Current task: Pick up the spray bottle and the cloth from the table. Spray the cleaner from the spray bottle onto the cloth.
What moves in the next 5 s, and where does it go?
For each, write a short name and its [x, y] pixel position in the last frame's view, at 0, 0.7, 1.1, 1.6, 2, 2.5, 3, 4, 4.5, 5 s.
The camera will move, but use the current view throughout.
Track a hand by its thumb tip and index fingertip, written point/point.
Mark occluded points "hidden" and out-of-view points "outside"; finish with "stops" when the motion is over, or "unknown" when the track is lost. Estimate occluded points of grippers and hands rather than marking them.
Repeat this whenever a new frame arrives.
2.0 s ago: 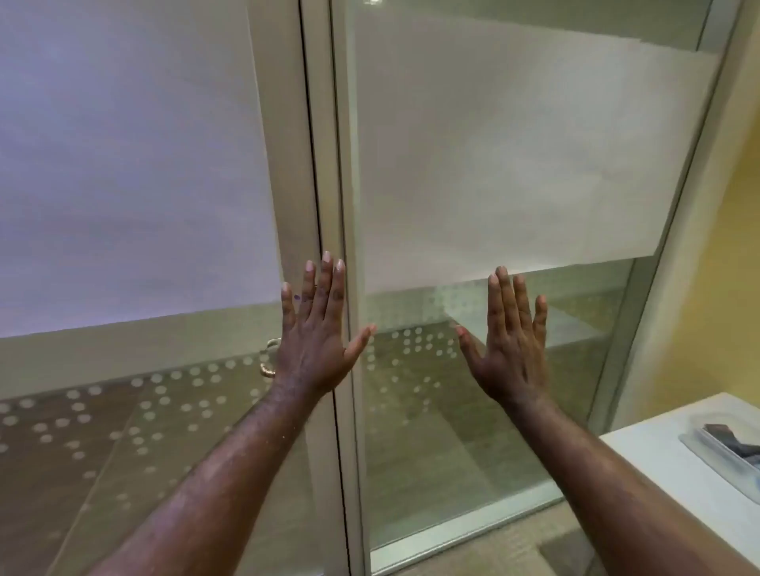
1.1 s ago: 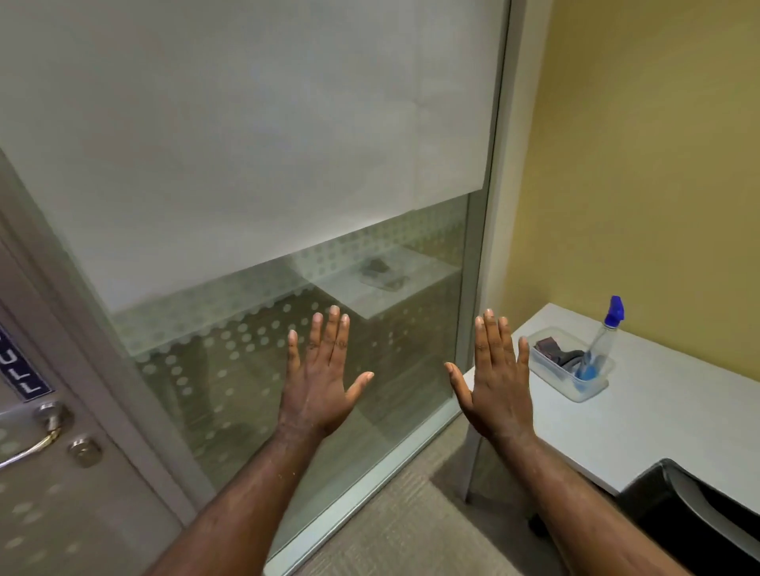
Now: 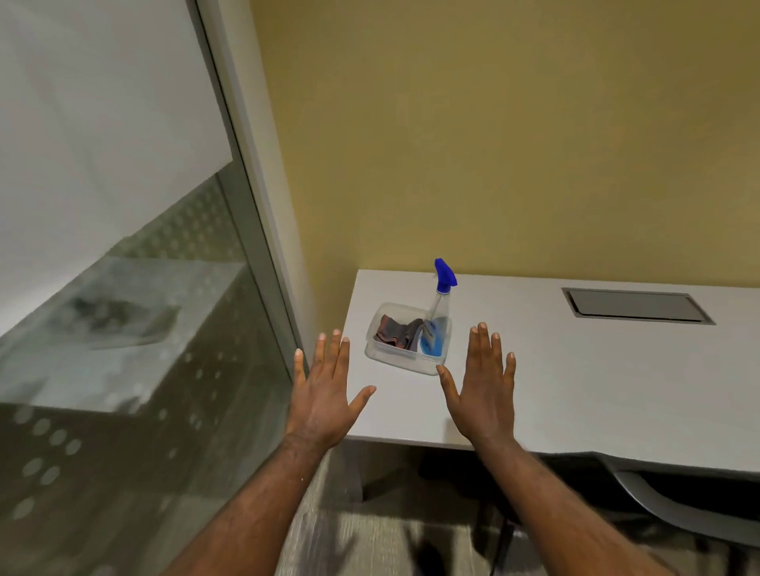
spray bottle with blue nozzle: [438, 312] [438, 312] [438, 312] [437, 312] [443, 284] [426, 322] [401, 416] [413, 393] [414, 350] [434, 306]
gray-purple cloth: [399, 333] [399, 333] [399, 333] [397, 328] [391, 311] [350, 283] [340, 322] [354, 303] [364, 286] [354, 294]
left hand: [373, 380]/[342, 332] [420, 332]/[404, 316] [425, 335]/[410, 321] [419, 323]/[408, 321] [384, 304]/[388, 305] [331, 284]/[341, 275] [323, 315]/[332, 312] [337, 296]/[342, 293] [351, 277]/[357, 275] [340, 284]/[345, 283]
right hand: [443, 365]/[478, 328] [442, 294]/[465, 278] [435, 286]/[457, 272] [433, 287]/[438, 278] [436, 251]/[437, 232] [402, 266]/[406, 269] [356, 325]/[361, 342] [378, 308]/[381, 334] [392, 271]/[389, 280] [432, 246]/[429, 246]

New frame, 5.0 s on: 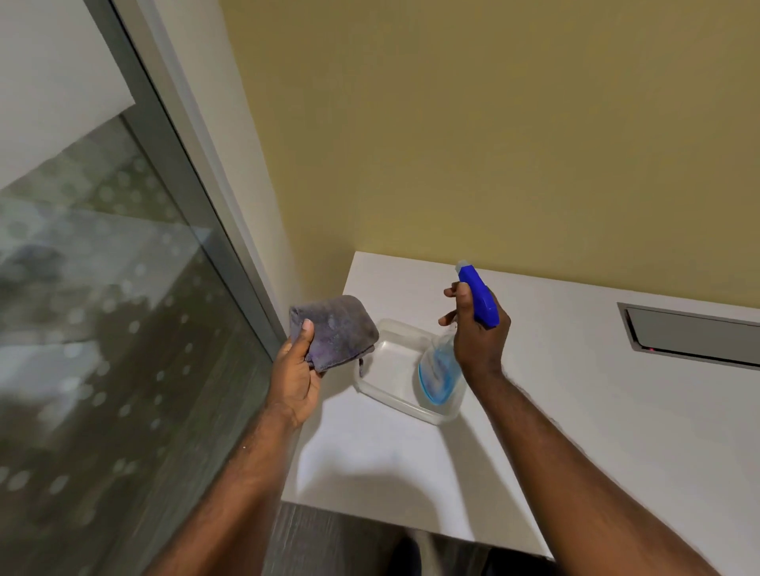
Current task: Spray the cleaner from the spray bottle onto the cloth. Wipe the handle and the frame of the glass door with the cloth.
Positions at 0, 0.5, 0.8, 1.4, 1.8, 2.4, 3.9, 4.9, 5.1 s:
gray-purple cloth: [335, 330] [349, 339] [349, 345] [330, 409] outside outside hidden hidden hidden
left hand: [312, 323]/[323, 313] [328, 333]/[334, 323] [329, 339]/[334, 327] [292, 408]/[310, 387] outside/[243, 575] outside unknown
right hand: [463, 285]/[456, 281] [451, 301]/[445, 305] [447, 306]/[454, 301] [457, 412]/[453, 410] outside/[291, 548] outside unknown

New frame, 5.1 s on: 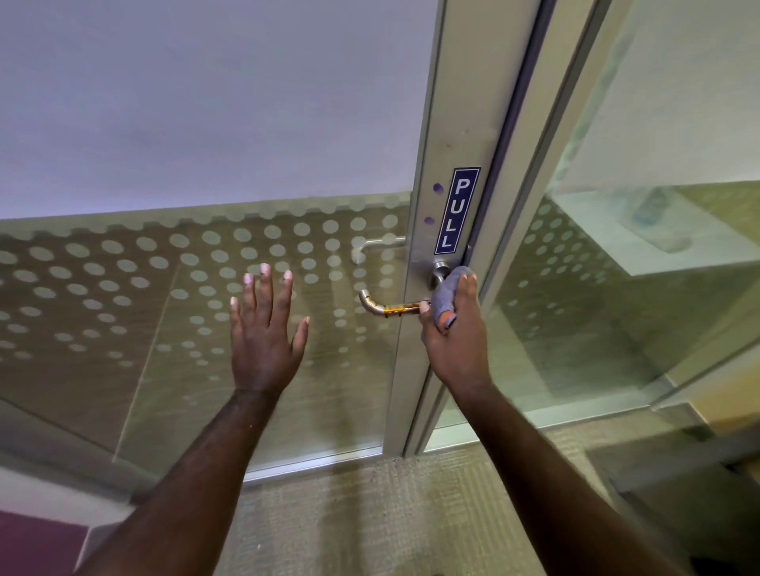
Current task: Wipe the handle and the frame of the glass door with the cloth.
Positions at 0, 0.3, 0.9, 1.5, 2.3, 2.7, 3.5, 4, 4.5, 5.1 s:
gray-purple cloth: [449, 298] [443, 297] [422, 308] [403, 309] [397, 310] [378, 309] [399, 314] [377, 307] [389, 313] [404, 314]
left hand: [303, 319]/[279, 274] [305, 319]/[282, 274] [308, 318]/[285, 274] [320, 318]/[292, 271] stops
right hand: [422, 304]/[465, 274] [401, 298]/[462, 274] [374, 327]/[419, 284] [354, 345]/[384, 287] [351, 335]/[388, 285] [338, 333]/[369, 278] [365, 325]/[401, 284] [338, 314]/[377, 272] [371, 328]/[388, 283] [385, 327]/[402, 285]

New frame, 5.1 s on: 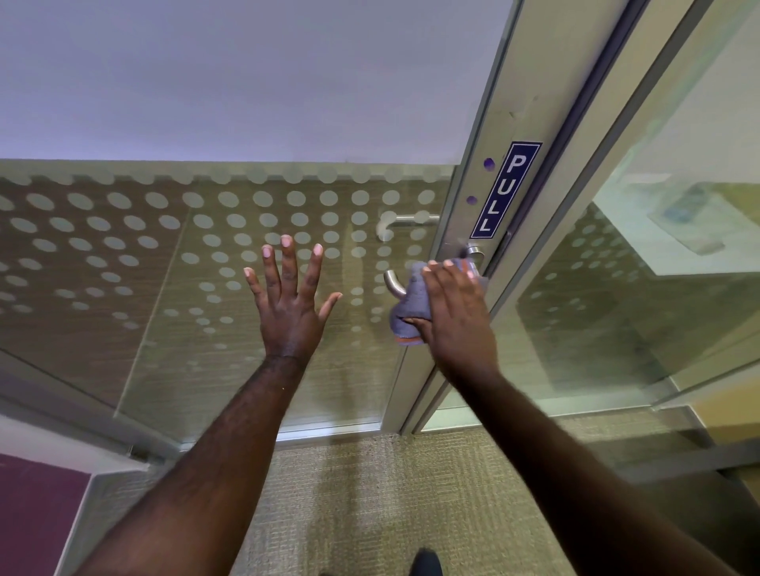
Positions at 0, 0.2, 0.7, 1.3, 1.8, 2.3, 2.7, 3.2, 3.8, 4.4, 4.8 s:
gray-purple cloth: [431, 300] [399, 293] [432, 302] [452, 304] [402, 294] [420, 302] [478, 297] [479, 195] [455, 183] stops
right hand: [409, 312]/[431, 269] [375, 307]/[395, 254] [430, 310]/[434, 274] [446, 308]/[455, 268] [385, 309]/[404, 260] [421, 312]/[428, 273] [484, 291]/[494, 259] [483, 193]/[541, 162] [429, 180]/[509, 168] [421, 174]/[510, 165] [431, 171]/[506, 155]

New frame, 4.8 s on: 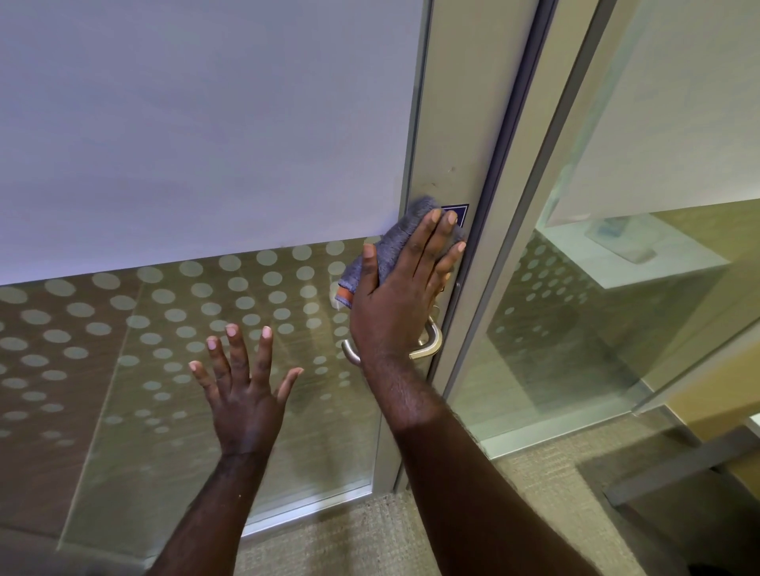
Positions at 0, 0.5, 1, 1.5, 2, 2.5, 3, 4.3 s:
gray-purple cloth: [398, 252] [388, 291] [390, 246] [385, 251] [389, 248] [404, 272] [417, 263] [375, 302]
right hand: [369, 242]/[438, 218] [372, 276]/[432, 256] [375, 235]/[439, 215] [375, 246]/[435, 231] [376, 234]/[438, 216] [378, 273]/[429, 235] [382, 275]/[419, 224] [375, 317]/[371, 275]

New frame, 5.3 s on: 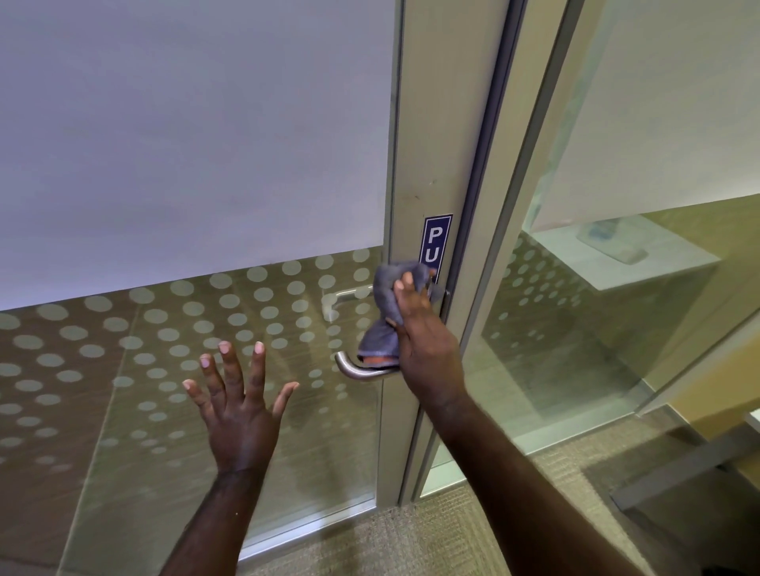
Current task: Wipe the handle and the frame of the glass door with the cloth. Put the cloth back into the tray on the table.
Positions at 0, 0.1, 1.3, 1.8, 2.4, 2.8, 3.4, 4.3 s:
gray-purple cloth: [395, 309] [394, 321] [337, 443] [409, 526] outside outside outside outside
left hand: [294, 387]/[253, 342] [294, 386]/[253, 342] [286, 382]/[252, 342] [295, 438]/[260, 389] outside outside outside outside
right hand: [401, 317]/[405, 285] [401, 331]/[402, 296] [357, 444]/[347, 404] [410, 553]/[409, 494] outside outside outside outside

